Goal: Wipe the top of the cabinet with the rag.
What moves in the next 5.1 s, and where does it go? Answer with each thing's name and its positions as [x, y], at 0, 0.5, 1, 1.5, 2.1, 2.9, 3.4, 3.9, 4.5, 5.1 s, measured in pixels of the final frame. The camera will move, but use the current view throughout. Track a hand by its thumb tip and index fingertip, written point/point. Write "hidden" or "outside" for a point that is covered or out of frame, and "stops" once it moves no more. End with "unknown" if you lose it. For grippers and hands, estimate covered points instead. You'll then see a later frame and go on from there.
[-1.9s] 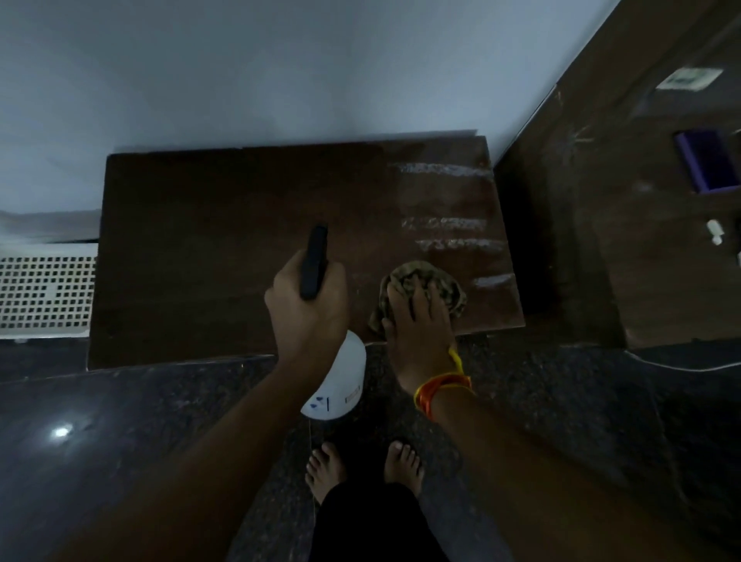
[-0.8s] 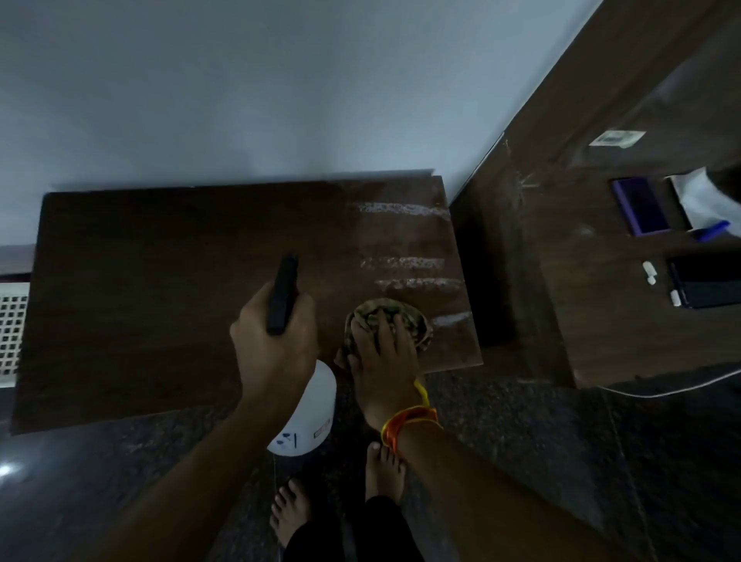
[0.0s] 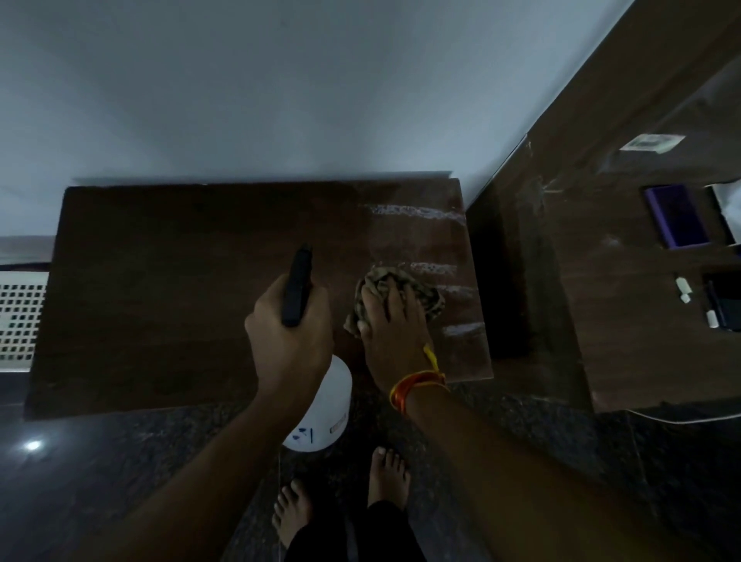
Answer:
white spray bottle with black nozzle: [325, 395] [334, 379] [342, 348] [336, 319] [322, 299] [325, 309] [327, 323] [327, 378] [341, 444] [386, 448]
brown patterned rag: [396, 295] [394, 276] [392, 257] [389, 220] [389, 209] [389, 195] [404, 208] [411, 244] [388, 339] [427, 332]
left hand: [312, 288]/[317, 305] [321, 276]/[327, 292] [326, 249]/[334, 263] [324, 224]/[327, 237] [309, 205]/[312, 221] [312, 224]/[313, 235] [311, 233]/[318, 243] [311, 275]/[317, 289] [326, 336]/[328, 353] [370, 335]/[373, 355]
right hand: [365, 320]/[369, 284] [363, 296]/[369, 262] [361, 278]/[368, 246] [361, 239]/[367, 210] [362, 231]/[368, 203] [362, 210]/[364, 185] [375, 225]/[378, 198] [383, 262]/[385, 232] [352, 374]/[355, 339] [398, 358]/[400, 326]

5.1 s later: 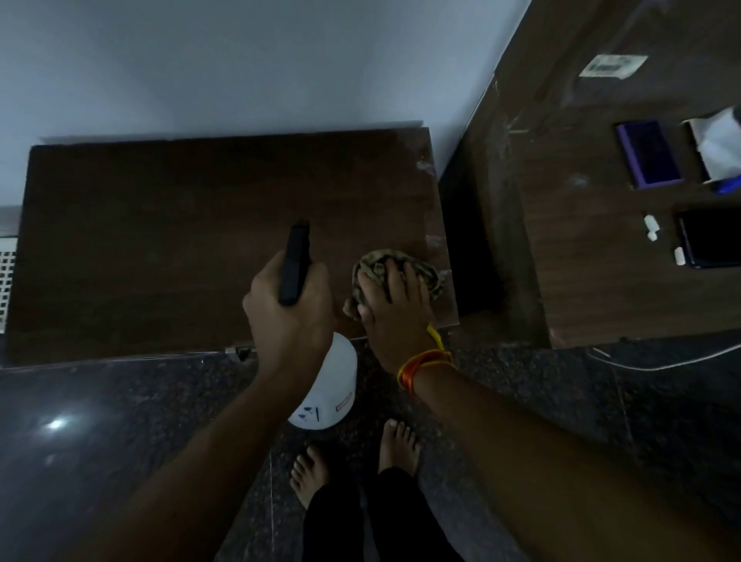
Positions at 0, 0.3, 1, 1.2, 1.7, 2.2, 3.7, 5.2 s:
white spray bottle with black nozzle: [330, 373] [342, 376] [371, 369] [377, 365] [375, 323] [369, 279] [322, 280] [203, 510]
brown patterned rag: [394, 280] [417, 296] [424, 271] [426, 287] [421, 253] [413, 198] [409, 167] [349, 308]
left hand: [314, 266]/[318, 286] [324, 272]/[329, 294] [348, 267]/[356, 290] [357, 260]/[362, 277] [354, 221]/[361, 239] [347, 182]/[351, 197] [296, 189]/[300, 201] [184, 411]/[197, 416]
right hand: [365, 307]/[367, 276] [387, 319]/[387, 288] [407, 293]/[411, 259] [409, 310]/[414, 276] [404, 273]/[410, 240] [398, 217]/[405, 187] [395, 193]/[401, 165] [314, 326]/[323, 292]

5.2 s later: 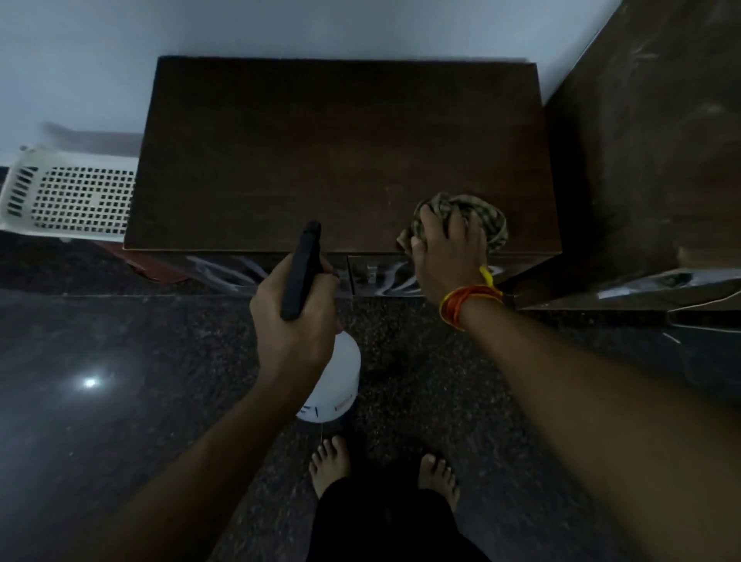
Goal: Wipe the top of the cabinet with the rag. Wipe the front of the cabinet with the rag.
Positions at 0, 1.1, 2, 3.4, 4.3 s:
white spray bottle with black nozzle: [335, 369] [349, 389] [339, 383] [271, 427] [296, 450]
brown patterned rag: [455, 224] [455, 225] [431, 242] [344, 343] [353, 344]
left hand: [322, 273]/[333, 281] [336, 327]/[342, 334] [326, 333]/[330, 342] [242, 385]/[249, 399] [291, 407]/[290, 418]
right hand: [418, 238]/[428, 208] [414, 227]/[426, 211] [418, 234]/[420, 222] [336, 344]/[341, 321] [345, 345]/[352, 324]

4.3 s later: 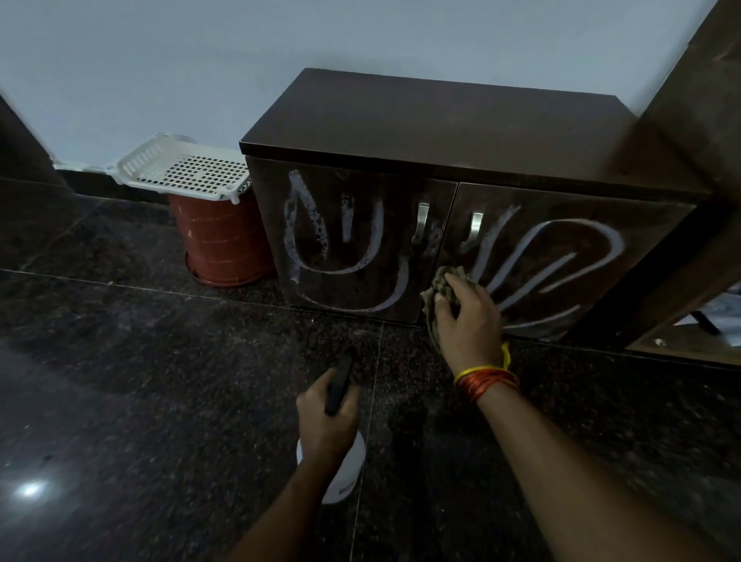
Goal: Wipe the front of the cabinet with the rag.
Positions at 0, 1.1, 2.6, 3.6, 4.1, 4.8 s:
white spray bottle with black nozzle: [344, 459] [249, 353] [226, 321] [265, 334] [256, 337] [246, 340]
brown patterned rag: [448, 299] [427, 329] [362, 217] [326, 211] [300, 202] [281, 217]
left hand: [349, 388]/[344, 407] [342, 330]/[334, 314] [296, 287]/[289, 289] [277, 272]/[276, 281] [265, 278]/[266, 289] [254, 280]/[257, 291]
right hand: [440, 296]/[448, 276] [426, 319]/[437, 304] [377, 233]/[356, 209] [343, 228]/[320, 200] [317, 220]/[293, 195] [297, 232]/[273, 210]

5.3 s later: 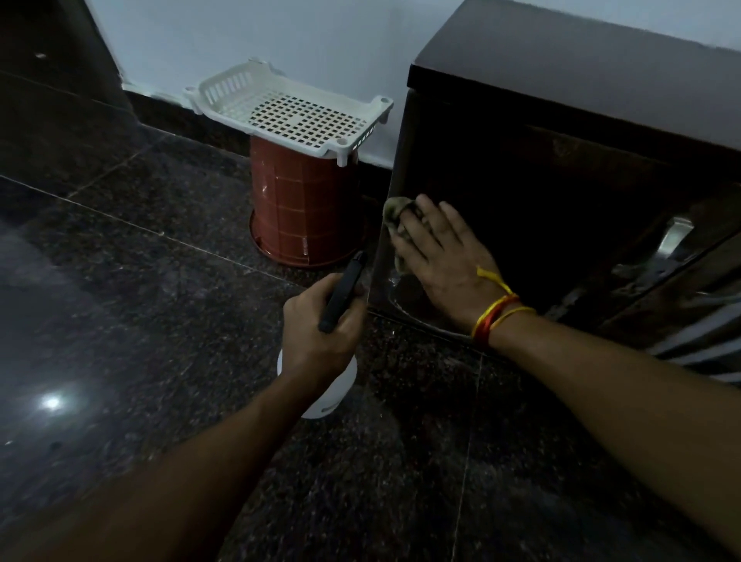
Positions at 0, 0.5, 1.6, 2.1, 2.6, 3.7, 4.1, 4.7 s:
white spray bottle with black nozzle: [330, 380] [328, 379] [328, 374] [332, 378] [350, 381] [364, 380] [380, 367] [393, 365]
brown patterned rag: [402, 226] [390, 257] [375, 275] [371, 310] [432, 334] [432, 300] [452, 288] [484, 226]
left hand: [357, 293]/[357, 308] [350, 294]/[351, 310] [353, 295]/[349, 309] [355, 301]/[351, 312] [374, 303]/[368, 316] [389, 306]/[381, 318] [403, 284]/[398, 295] [416, 282]/[414, 291]
right hand: [420, 254]/[395, 219] [401, 285]/[384, 250] [386, 298]/[373, 274] [387, 335]/[370, 311] [455, 358]/[435, 339] [451, 328]/[431, 297] [475, 316]/[450, 284] [506, 251]/[481, 205]

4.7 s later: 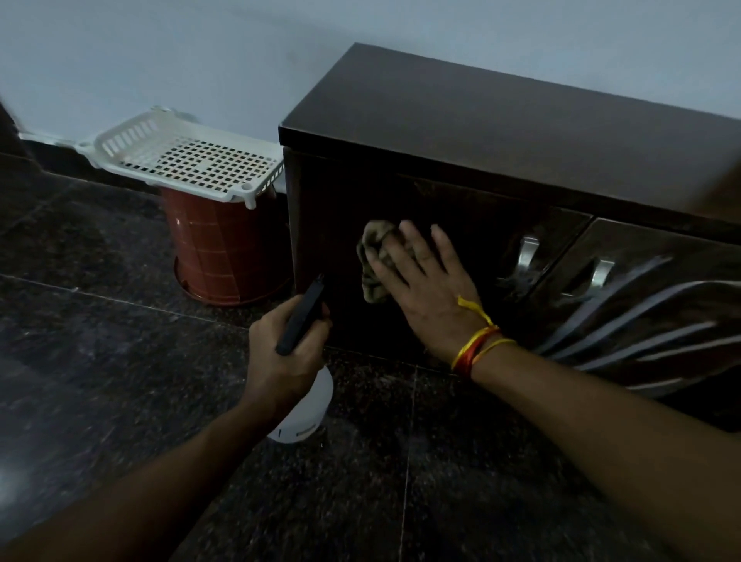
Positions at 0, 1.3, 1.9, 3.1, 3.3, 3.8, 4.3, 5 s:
white spray bottle with black nozzle: [304, 401] [272, 411] [246, 419] [287, 418] [303, 423] [350, 417] [393, 437] [405, 440]
brown patterned rag: [380, 257] [309, 210] [287, 243] [375, 195] [364, 191] [406, 201] [482, 216] [539, 223]
left hand: [319, 319]/[321, 326] [281, 327]/[289, 334] [254, 336]/[255, 347] [304, 331]/[304, 333] [324, 340]/[325, 343] [373, 336]/[367, 339] [423, 353]/[407, 364] [442, 357]/[420, 364]
right hand: [401, 278]/[374, 238] [330, 233]/[304, 197] [306, 261]/[288, 232] [400, 214]/[371, 166] [384, 211]/[357, 163] [428, 219]/[400, 173] [501, 236]/[481, 188] [553, 251]/[553, 194]

